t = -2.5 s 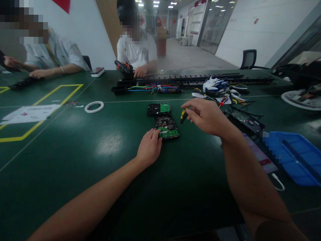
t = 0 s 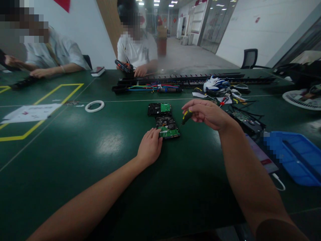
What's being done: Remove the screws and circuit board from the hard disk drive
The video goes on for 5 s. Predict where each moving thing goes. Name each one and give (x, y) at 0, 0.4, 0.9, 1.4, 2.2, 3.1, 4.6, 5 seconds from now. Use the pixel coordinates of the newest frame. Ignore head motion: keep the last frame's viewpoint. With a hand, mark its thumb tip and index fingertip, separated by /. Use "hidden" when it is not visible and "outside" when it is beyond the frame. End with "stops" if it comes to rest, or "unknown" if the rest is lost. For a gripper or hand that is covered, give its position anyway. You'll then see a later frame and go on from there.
right hand: (188, 110)/(184, 109) (186, 109)/(184, 112) (184, 112)/(184, 113) (185, 113)/(181, 113) (184, 114)/(184, 115) (183, 115)/(178, 116) (184, 113)/(181, 114) (183, 113)/(180, 115)

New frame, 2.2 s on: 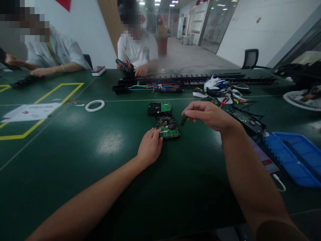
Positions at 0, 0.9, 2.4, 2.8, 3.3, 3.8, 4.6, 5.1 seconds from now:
right hand: (185, 114)/(185, 115) (184, 114)/(179, 115) (185, 113)/(181, 114) (184, 113)/(181, 114) (183, 112)/(179, 113) (184, 115)/(185, 115) (184, 111)/(181, 111) (182, 112)/(179, 113)

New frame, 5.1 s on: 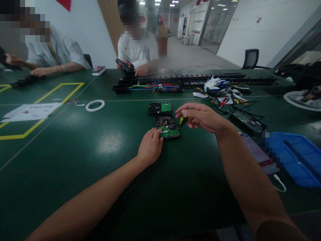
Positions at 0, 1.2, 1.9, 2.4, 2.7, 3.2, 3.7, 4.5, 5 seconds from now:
right hand: (181, 112)/(179, 113) (180, 111)/(176, 114) (185, 112)/(187, 113) (178, 112)/(176, 117) (182, 108)/(177, 109) (180, 113)/(180, 116) (180, 108)/(178, 111) (179, 112)/(175, 115) (180, 110)/(177, 111)

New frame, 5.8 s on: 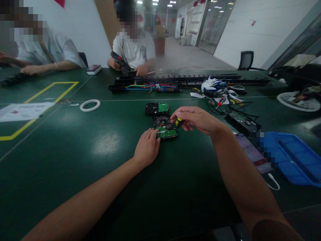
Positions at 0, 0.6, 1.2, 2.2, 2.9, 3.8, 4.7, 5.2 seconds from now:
black and yellow screwdriver: (178, 124) (179, 118) (179, 121) (181, 119) (180, 119) (178, 121) (180, 116) (178, 113)
right hand: (176, 114)/(172, 119) (180, 110)/(176, 112) (177, 112)/(174, 116) (180, 109)/(178, 111) (178, 110)/(175, 115) (176, 110)/(173, 117) (177, 107)/(181, 106) (179, 115)/(178, 108)

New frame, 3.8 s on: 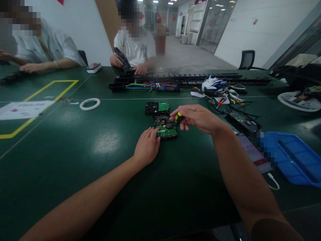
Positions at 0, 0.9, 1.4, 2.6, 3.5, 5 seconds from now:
black and yellow screwdriver: (178, 120) (179, 115) (178, 112) (183, 111) stops
right hand: (176, 109)/(173, 116) (177, 106)/(181, 105) (179, 114)/(178, 107) (181, 113)/(180, 103) stops

